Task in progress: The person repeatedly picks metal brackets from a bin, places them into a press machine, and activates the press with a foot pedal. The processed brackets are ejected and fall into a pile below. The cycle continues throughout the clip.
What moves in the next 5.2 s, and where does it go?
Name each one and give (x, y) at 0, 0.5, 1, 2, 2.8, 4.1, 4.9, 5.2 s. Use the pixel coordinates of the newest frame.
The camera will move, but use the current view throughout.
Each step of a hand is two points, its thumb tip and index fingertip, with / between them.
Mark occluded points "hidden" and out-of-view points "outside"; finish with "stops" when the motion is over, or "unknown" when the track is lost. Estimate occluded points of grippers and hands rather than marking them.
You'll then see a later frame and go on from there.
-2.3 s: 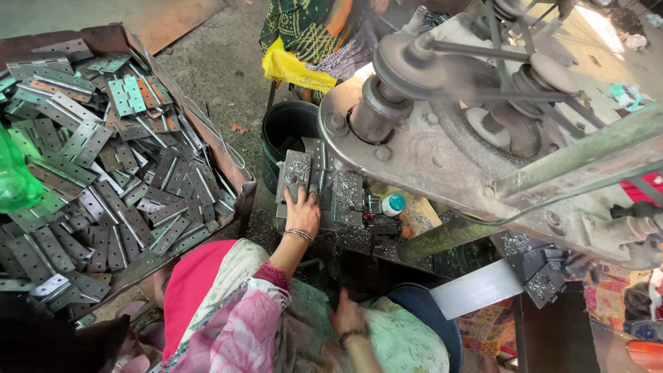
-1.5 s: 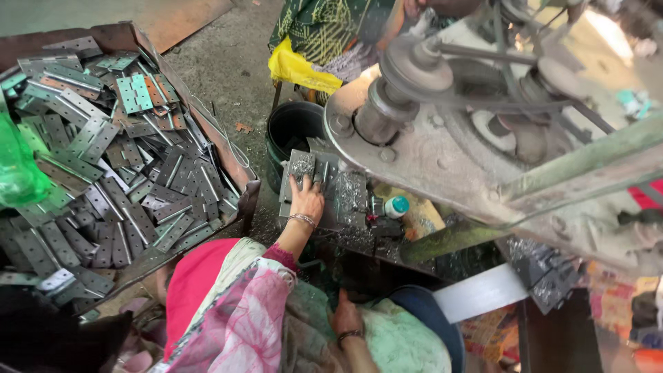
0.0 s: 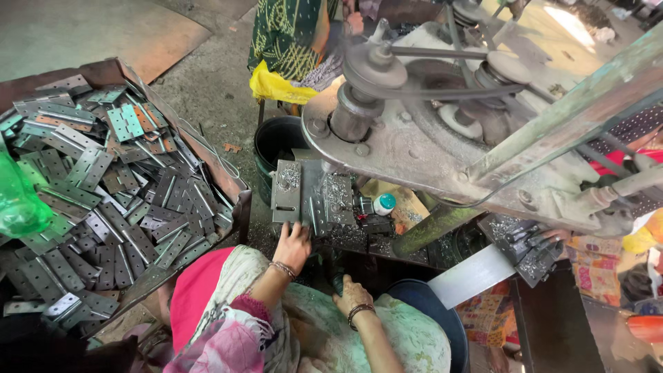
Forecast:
steel hinge bracket: (313, 214) (313, 212) (332, 212) (312, 203) (312, 199) (312, 184) (315, 182) (316, 176)
press lever with dark green grip: (339, 282) (340, 277) (351, 297) (337, 290) (336, 293) (339, 290) (340, 285) (336, 295)
left hand: (306, 246)/(306, 233) (311, 235)/(311, 225) (307, 217)/(306, 208) (312, 223)/(308, 221) (308, 222)/(306, 215) (308, 212)/(305, 204) (311, 207)/(307, 201) (310, 200)/(307, 193)
right hand: (334, 296)/(346, 283) (336, 285)/(347, 270) (343, 228)/(348, 217) (332, 305)/(344, 285) (332, 305)/(345, 285) (334, 301)/(347, 282) (338, 300)/(348, 282) (333, 305)/(346, 283)

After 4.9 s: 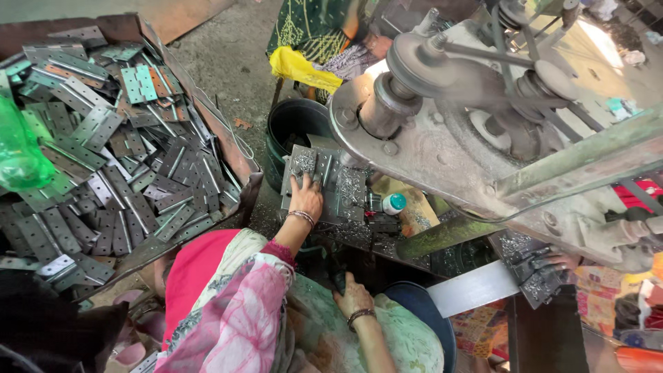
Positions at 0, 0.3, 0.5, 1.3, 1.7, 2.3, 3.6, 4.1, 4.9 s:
steel hinge bracket: (175, 223) (175, 223) (175, 223) (175, 223) (154, 212) (284, 191) (321, 183) (324, 179) (326, 161)
press lever with dark green grip: (339, 280) (333, 289) (333, 289) (346, 266) (346, 267) (339, 271) (338, 282) (333, 291) (340, 283)
left hand: (320, 197)/(317, 191) (321, 190)/(318, 182) (321, 194)/(321, 184) (180, 229)/(177, 215) (162, 227)/(149, 212) (267, 199)/(259, 180) (320, 222)/(315, 217) (317, 215)/(313, 211) (320, 198)/(318, 191)
right hand: (334, 294)/(347, 278) (328, 298)/(344, 278) (327, 300)/(342, 281) (347, 286)/(359, 269) (346, 287)/(359, 271) (337, 289)/(350, 274) (333, 297)/(346, 283) (328, 302)/(343, 283) (334, 297)/(346, 286)

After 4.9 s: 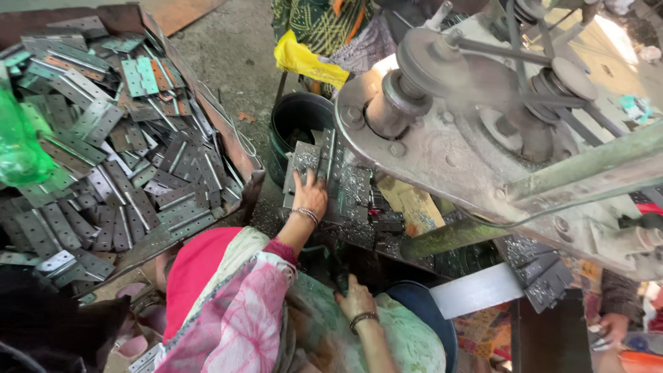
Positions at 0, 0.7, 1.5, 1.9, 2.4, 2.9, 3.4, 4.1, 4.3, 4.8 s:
steel hinge bracket: (330, 157) (331, 168) (326, 190) (324, 204) (336, 227) (322, 198) (325, 190) (328, 176) stops
press lever with dark green grip: (342, 282) (342, 282) (338, 280) (340, 280) (348, 299) (340, 295) (332, 292) (332, 289) (339, 286) (334, 291)
left hand: (323, 196)/(321, 188) (322, 195)/(321, 187) (320, 220)/(314, 216) (315, 229)/(316, 218) (321, 224)/(322, 216) (318, 226)/(318, 211) (320, 213)/(317, 206) (320, 201)/(317, 197) stops
right hand: (335, 296)/(348, 284) (334, 295)/(348, 283) (331, 293)/(346, 281) (330, 291)/(345, 281) (343, 240)/(353, 224) (330, 235)/(329, 214) (328, 303)/(344, 278) (326, 304)/(342, 283) (333, 299)/(348, 279) (327, 301)/(344, 278)

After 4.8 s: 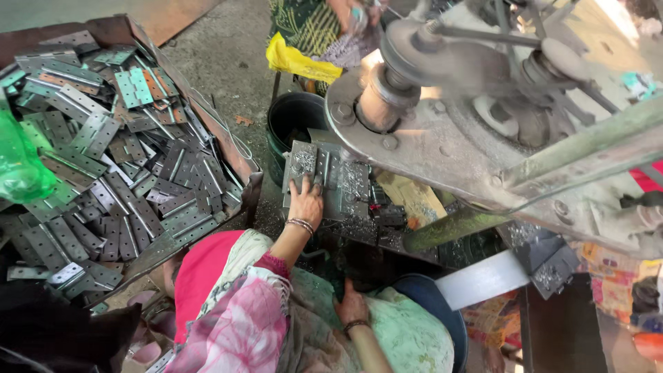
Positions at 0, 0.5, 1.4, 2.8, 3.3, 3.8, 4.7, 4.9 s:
steel hinge bracket: (194, 227) (194, 227) (194, 227) (194, 227) (169, 227) (247, 199) (328, 166) (328, 165)
press lever with dark green grip: (340, 287) (341, 287) (355, 263) (356, 265) (355, 266) (346, 266) stops
left hand: (319, 202)/(317, 194) (323, 191)/(322, 181) (189, 230)/(178, 217) (195, 234)/(196, 209) (176, 235)/(158, 211) (233, 204)/(223, 175) (326, 210)/(329, 195) (324, 209)/(328, 195)
right hand: (334, 297)/(349, 274) (336, 300)/(350, 276) (356, 281)/(367, 262) (356, 285)/(368, 266) (355, 285)/(367, 266) (345, 283)/(357, 267) (342, 284)/(355, 270) (342, 289)/(355, 274)

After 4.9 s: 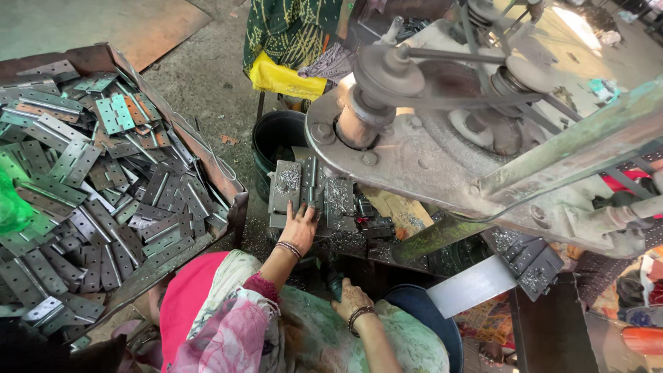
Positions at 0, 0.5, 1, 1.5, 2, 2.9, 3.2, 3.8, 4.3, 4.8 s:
steel hinge bracket: (313, 182) (312, 180) (314, 187) (314, 185) (313, 182) (312, 200) (310, 215) (335, 223) (314, 213) (313, 204)
press lever with dark green grip: (336, 285) (329, 298) (330, 299) (335, 291) (336, 290) (336, 286) (336, 285) (352, 305) (342, 302) (334, 300)
left hand: (311, 225)/(315, 211) (309, 224)/(312, 207) (310, 217)/(307, 213) (310, 206)/(306, 201) (308, 213)/(307, 204) (308, 228)/(304, 223) (303, 246)/(303, 235) (311, 226)/(313, 218) (312, 235)/(306, 224) (314, 228)/(308, 222)
right hand: (333, 305)/(346, 290) (326, 313)/(339, 293) (326, 316)/(339, 296) (332, 309)/(344, 292) (333, 307)/(347, 290) (333, 302)/(346, 288) (333, 299)/(345, 286) (346, 240)/(352, 231) (326, 235)/(321, 221) (330, 311)/(343, 286)

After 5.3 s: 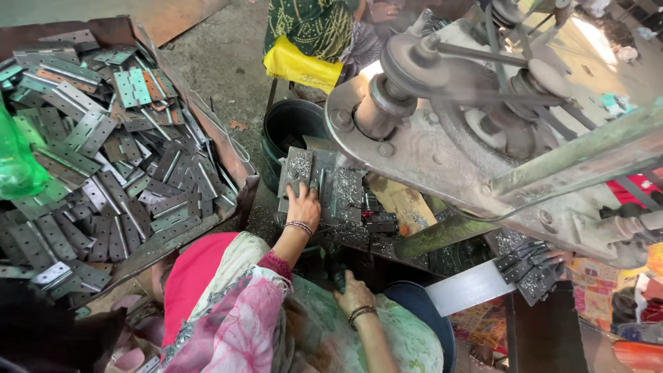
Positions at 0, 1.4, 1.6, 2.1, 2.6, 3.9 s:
steel hinge bracket: (321, 184) (325, 167) (325, 166) hidden hidden hidden
steel hinge bracket: (169, 209) (169, 209) (169, 209) (169, 209) (169, 209) (318, 201)
press lever with dark green grip: (339, 279) (336, 290) (332, 293) (344, 266) (349, 269) (337, 276)
left hand: (317, 206)/(314, 200) (319, 194)/(316, 187) (318, 191)/(317, 181) (252, 192)/(247, 179) (179, 219)/(146, 213) (323, 227)/(321, 212)
right hand: (334, 296)/(347, 279) (330, 301)/(344, 279) (325, 305)/(339, 282) (344, 285)/(355, 268) (348, 288)/(359, 273) (331, 290)/(344, 276)

